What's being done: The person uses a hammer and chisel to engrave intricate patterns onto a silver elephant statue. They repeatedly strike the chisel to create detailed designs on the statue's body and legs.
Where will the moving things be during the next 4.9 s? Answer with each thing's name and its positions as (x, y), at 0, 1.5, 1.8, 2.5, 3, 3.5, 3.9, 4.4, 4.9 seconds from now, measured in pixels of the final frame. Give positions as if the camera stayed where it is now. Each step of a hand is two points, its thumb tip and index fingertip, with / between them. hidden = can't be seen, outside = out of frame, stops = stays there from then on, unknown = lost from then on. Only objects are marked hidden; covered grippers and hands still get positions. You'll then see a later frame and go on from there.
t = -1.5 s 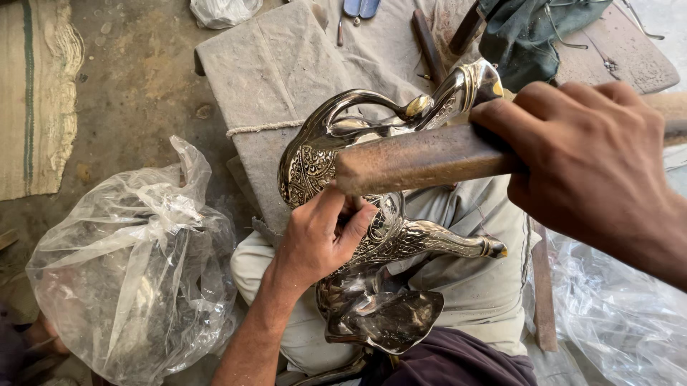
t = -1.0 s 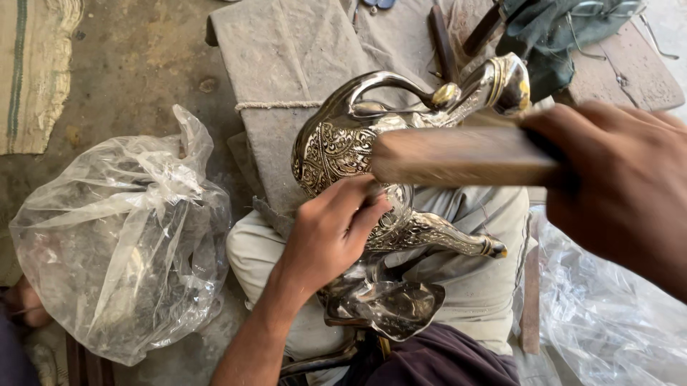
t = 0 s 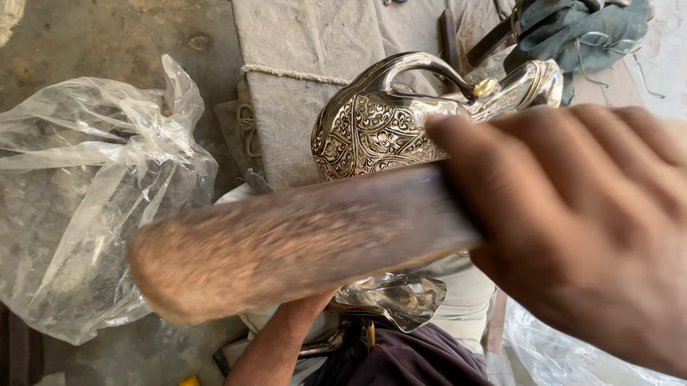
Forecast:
wooden mallet bar: (397, 223) (418, 218) (508, 180) (500, 263) (525, 177) (503, 206) (535, 217) (556, 164) (515, 116)
small chisel: hidden hidden (295, 218) (299, 295) (301, 269) (296, 284) (267, 150) (362, 135) (369, 141)
engraved silver elephant statue: (381, 161) (381, 161) (381, 161) (370, 183) (339, 152) (322, 162) (328, 155) stops
left hand: (362, 219)/(358, 204) (385, 221)/(380, 200) (323, 210)/(315, 208) (316, 311)/(318, 289) (325, 276)/(315, 271) (318, 293)/(318, 274) (302, 179)/(277, 138) (351, 151)/(366, 121) (343, 142)/(370, 125)
right hand: (484, 196)/(464, 123) (471, 191)/(458, 123) (549, 194)/(553, 146) (473, 277)/(470, 246) (485, 214)/(485, 170) (474, 239)/(477, 203) (495, 260)/(520, 217) (480, 221)/(540, 177) (459, 199)/(504, 148)

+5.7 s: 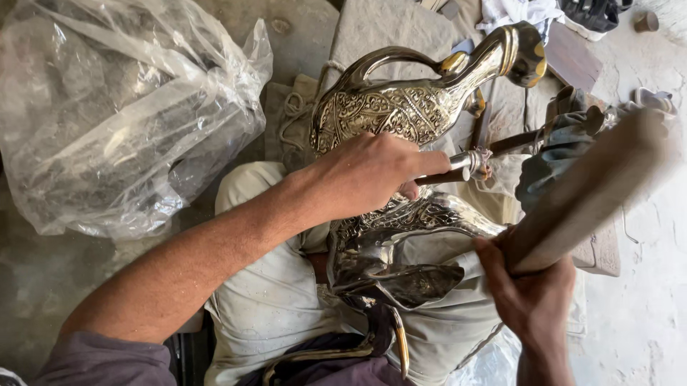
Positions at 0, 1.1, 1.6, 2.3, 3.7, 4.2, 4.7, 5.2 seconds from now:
wooden mallet bar: (574, 204) (495, 189) (589, 211) (549, 203) (587, 222) (548, 234) (502, 224) (606, 183)
small chisel: (438, 178) (432, 186) (434, 190) (435, 188) (427, 201) (427, 209) (425, 208) (339, 163)
left hand: (411, 165)/(449, 163) (415, 168)/(451, 164) (410, 170)/(450, 169) (414, 173)/(446, 169) (415, 173)/(435, 176) (410, 178)/(440, 186) (410, 179)/(425, 186) (362, 176)/(352, 166)
right hand: (482, 245)/(513, 236) (485, 227)/(515, 223) (486, 225)/(513, 221) (492, 219)/(514, 215) (493, 217)/(524, 207) (505, 211)/(527, 210) (514, 221)/(528, 213) (531, 236)/(573, 210)

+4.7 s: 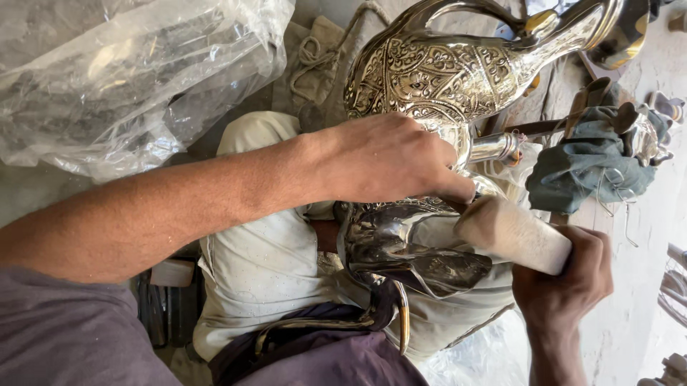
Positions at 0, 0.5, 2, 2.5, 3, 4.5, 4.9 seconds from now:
wooden mallet bar: (517, 236) (652, 220) (474, 108) (477, 101) (469, 157) (474, 131) (485, 108)
small chisel: (455, 205) (377, 130) (391, 155) (388, 154) hidden hidden (388, 144)
left hand: (447, 168)/(461, 180) (402, 153)/(393, 138) (406, 174)/(398, 164) (403, 172)/(400, 158) (405, 196)/(400, 185) (414, 169)/(406, 157) (410, 161)/(403, 154)
right hand: (531, 236)/(550, 231) (552, 256)/(603, 239) (555, 176)/(552, 85) (555, 168)/(550, 97) (547, 173)/(551, 121) (536, 138)/(520, 75) (561, 143)/(549, 88)

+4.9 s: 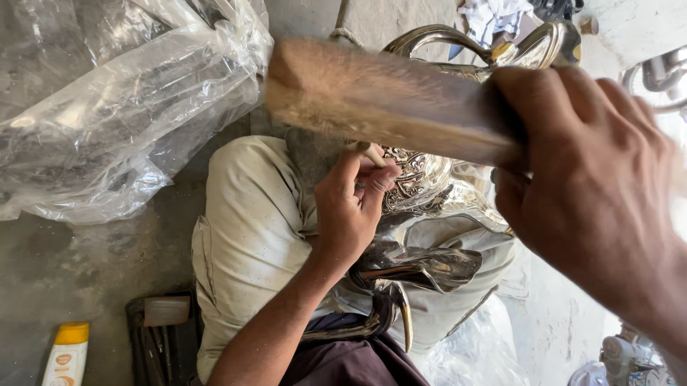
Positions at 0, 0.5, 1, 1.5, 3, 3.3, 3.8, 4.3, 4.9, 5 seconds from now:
wooden mallet bar: (456, 116) (471, 142) (479, 144) (496, 163) (507, 204) (538, 208) (556, 212) (543, 222) (593, 206) (531, 216)
small chisel: (372, 154) (378, 161) (384, 167) hidden hidden hidden hidden hidden hidden hidden
left hand: (395, 168)/(386, 162) (396, 169)/(385, 165) (394, 173)/(388, 161) (402, 183)/(395, 175) (395, 202)/(390, 196) (394, 206)/(390, 193) (393, 212)/(395, 200) (404, 210)/(406, 194) (367, 213)/(376, 199) (367, 212)/(376, 198)
right hand: (519, 138)/(506, 96) (514, 145)/(502, 108) (524, 161)/(521, 113) (543, 172)/(526, 127) (568, 196)/(554, 167) (567, 198)/(564, 173) (549, 207)/(540, 184) (532, 202)/(537, 187) (510, 200)/(519, 189) (512, 194)/(518, 185)

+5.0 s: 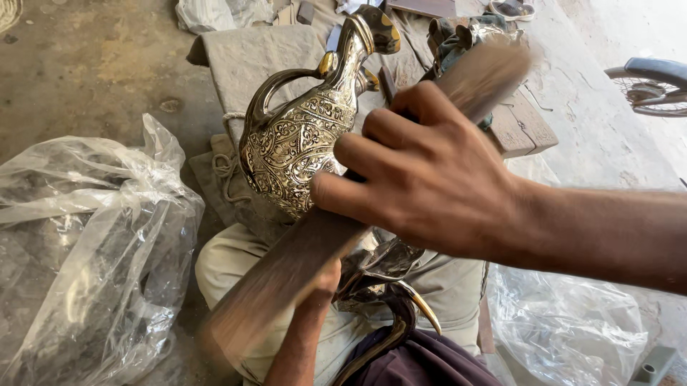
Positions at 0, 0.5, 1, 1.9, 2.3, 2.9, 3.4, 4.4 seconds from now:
wooden mallet bar: (376, 195) (340, 242) (338, 255) (355, 202) (401, 153) (446, 194) (424, 269) (490, 263)
small chisel: hidden hidden hidden hidden hidden (282, 254) (269, 281) (242, 334)
left hand: (333, 236)/(330, 222) (335, 233)/(332, 218) (333, 232)/(330, 217) (333, 242)/(327, 227) (331, 247)/(325, 233) (307, 252)/(283, 240) (327, 265)/(324, 252) (265, 329)/(244, 319)
right hand: (356, 187)/(341, 190) (350, 218)/(329, 206) (319, 240)/(315, 224) (320, 227)/(317, 220) (328, 227)/(339, 222) (464, 231)/(486, 205) (473, 298)/(500, 248) (487, 314)/(499, 299)

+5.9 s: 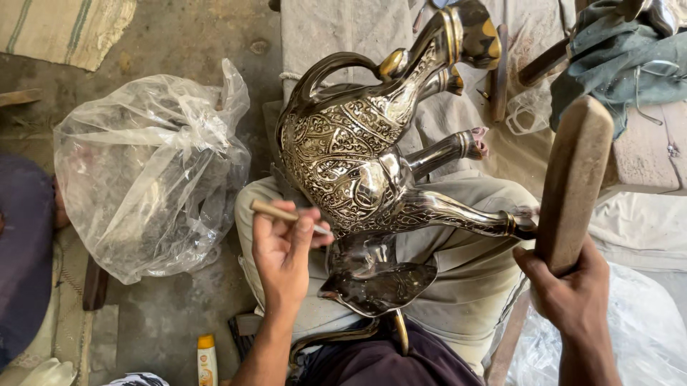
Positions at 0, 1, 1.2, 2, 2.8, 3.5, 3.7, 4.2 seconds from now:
wooden mallet bar: (569, 193) (404, 135) (350, 138) (338, 143) (541, 182) (574, 216) (522, 285) (456, 313)
small chisel: (288, 217) hidden hidden hidden (403, 170) (394, 154) (343, 194) (322, 324)
left hand: (310, 220)/(295, 204) (340, 177)/(336, 169) (341, 174)/(334, 168) (343, 174)/(337, 167) (406, 194)/(413, 158) (405, 186)/(402, 159) (355, 209)/(353, 202) (327, 337)/(323, 311)
right hand: (521, 252)/(540, 228) (410, 115)/(397, 101) (391, 117)/(388, 96) (399, 120)/(396, 102) (541, 223)/(568, 181) (534, 255)/(568, 222) (495, 311)/(502, 283) (457, 370)/(433, 340)

